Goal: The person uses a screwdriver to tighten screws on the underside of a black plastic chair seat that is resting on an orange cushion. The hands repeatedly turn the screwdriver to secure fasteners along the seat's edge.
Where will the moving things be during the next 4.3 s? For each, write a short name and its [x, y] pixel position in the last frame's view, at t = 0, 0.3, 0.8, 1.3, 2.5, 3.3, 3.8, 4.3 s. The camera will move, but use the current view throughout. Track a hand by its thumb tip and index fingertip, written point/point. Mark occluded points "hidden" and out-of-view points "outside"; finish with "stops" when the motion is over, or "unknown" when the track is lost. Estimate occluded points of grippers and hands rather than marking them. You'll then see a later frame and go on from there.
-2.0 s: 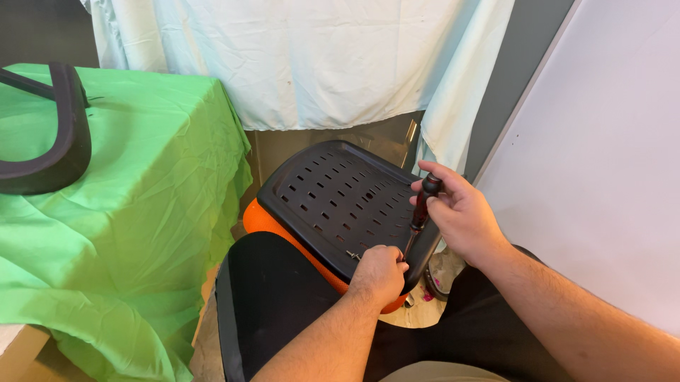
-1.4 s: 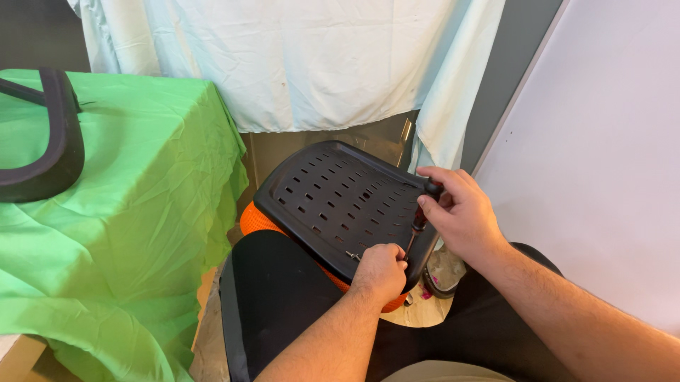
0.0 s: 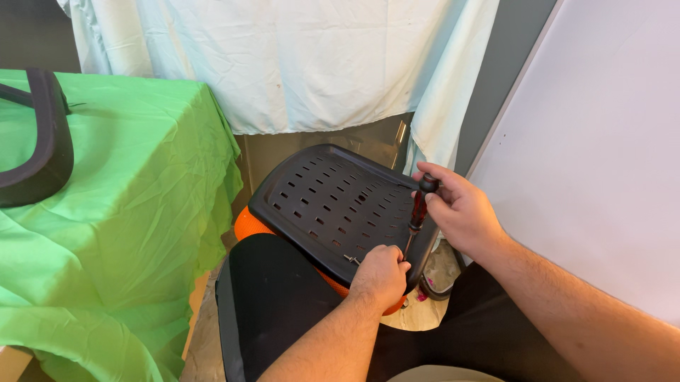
right hand: [428, 195]/[418, 166] [423, 196]/[415, 169] [427, 188]/[417, 162] [421, 189]/[416, 169] [435, 182]/[418, 168] [438, 182]/[418, 172] [436, 187]/[426, 169] [432, 187]/[421, 172]

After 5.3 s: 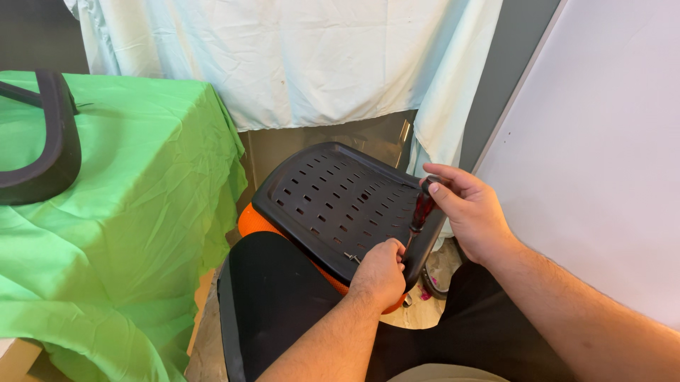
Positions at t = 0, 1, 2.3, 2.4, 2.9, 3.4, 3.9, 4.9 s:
left hand: [399, 265]/[401, 255] [403, 267]/[403, 258] [414, 252]/[407, 235] [428, 235]/[408, 210] [429, 223]/[425, 212] [423, 219]/[421, 212] [426, 220]/[419, 213] [429, 226]/[418, 215]
right hand: [435, 186]/[425, 169] [435, 186]/[422, 170] [436, 185]/[419, 169] [428, 187]/[419, 169] [446, 183]/[423, 180] stops

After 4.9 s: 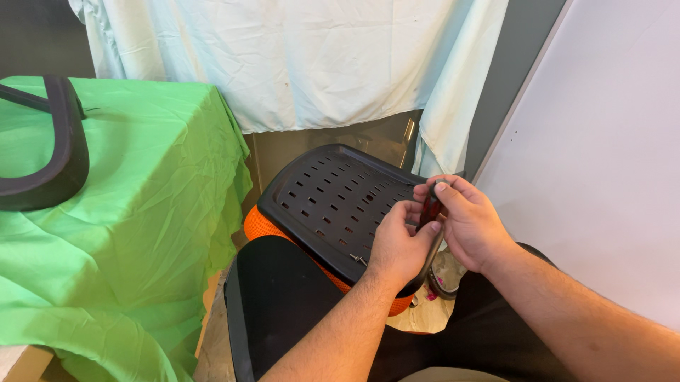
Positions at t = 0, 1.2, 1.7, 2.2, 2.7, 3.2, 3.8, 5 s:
left hand: [434, 226]/[423, 215] [433, 230]/[421, 223] [435, 228]/[422, 214] [430, 225]/[424, 212] [427, 272]/[407, 265] [426, 287]/[403, 260] [426, 288]/[407, 256] [434, 228]/[420, 220]
right hand: [442, 184]/[431, 183] [435, 191]/[433, 185] [440, 189]/[431, 182] [449, 185]/[427, 183] [429, 200]/[427, 195] [423, 212]/[417, 188] [424, 214]/[412, 183] [440, 188]/[424, 188]

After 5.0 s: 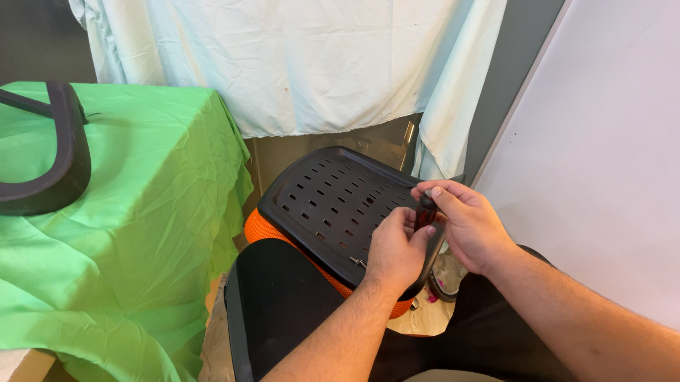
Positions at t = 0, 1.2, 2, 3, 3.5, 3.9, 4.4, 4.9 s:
red-handled screwdriver: [423, 220] [438, 215] [432, 236] [432, 230] [418, 229] [411, 229] [406, 230] [402, 233]
small metal screw: [358, 262] [353, 258] hidden hidden [390, 275] [393, 275] [393, 271] hidden
left hand: [433, 230]/[419, 222] [378, 285]/[377, 277] [362, 282]/[365, 268] [383, 274]/[374, 270] [379, 278]/[390, 274] [394, 277]/[389, 274] [395, 272]/[387, 277] [397, 270]/[388, 275]
right hand: [438, 190]/[422, 190] [429, 224]/[427, 212] [423, 245]/[421, 232] [423, 239]/[423, 228] [413, 238]/[426, 193] [408, 241]/[411, 202] [405, 243]/[404, 204] [404, 228]/[394, 207]

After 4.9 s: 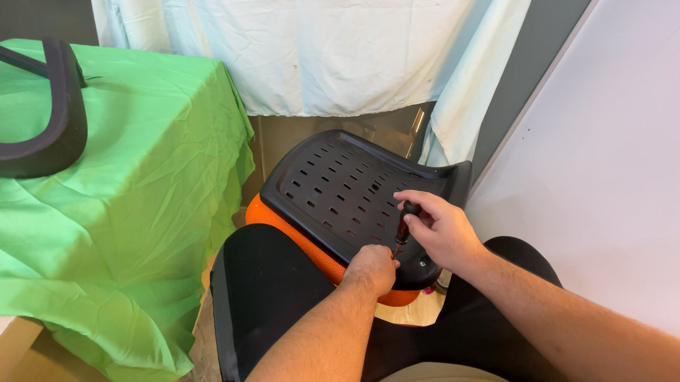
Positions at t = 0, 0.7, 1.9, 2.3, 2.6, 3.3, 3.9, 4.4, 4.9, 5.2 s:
left hand: [397, 263]/[387, 268] [399, 263]/[383, 277] [401, 261]/[384, 273] [400, 261]/[386, 270] [401, 262]/[389, 267] [392, 269]/[386, 266] [388, 267]/[390, 264] [382, 272]/[379, 271] [419, 237]/[410, 223] [418, 234]/[408, 220]
right hand: [408, 221]/[399, 199] [411, 216]/[400, 194] [414, 205]/[398, 194] [410, 203]/[400, 194] [411, 205]/[402, 196] [415, 202]/[403, 193] [416, 203]/[406, 191] [423, 199]/[408, 190] stops

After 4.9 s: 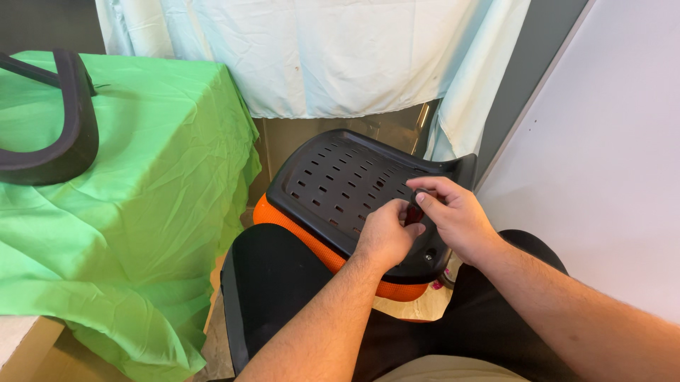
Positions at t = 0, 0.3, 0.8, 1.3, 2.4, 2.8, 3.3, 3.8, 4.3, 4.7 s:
left hand: [422, 230]/[413, 216] [421, 227]/[410, 213] [419, 230]/[411, 218] [419, 231]/[414, 218] [393, 265]/[396, 246] [390, 264]/[397, 246] [385, 270]/[394, 258] [392, 266]/[390, 259] stops
right hand: [421, 196]/[409, 186] [422, 194]/[411, 182] [425, 196]/[414, 189] [432, 195]/[416, 186] [420, 199]/[411, 186] [417, 200]/[407, 190] [414, 201]/[407, 181] [419, 199]/[404, 185] [414, 207]/[405, 192] [414, 208]/[405, 192]

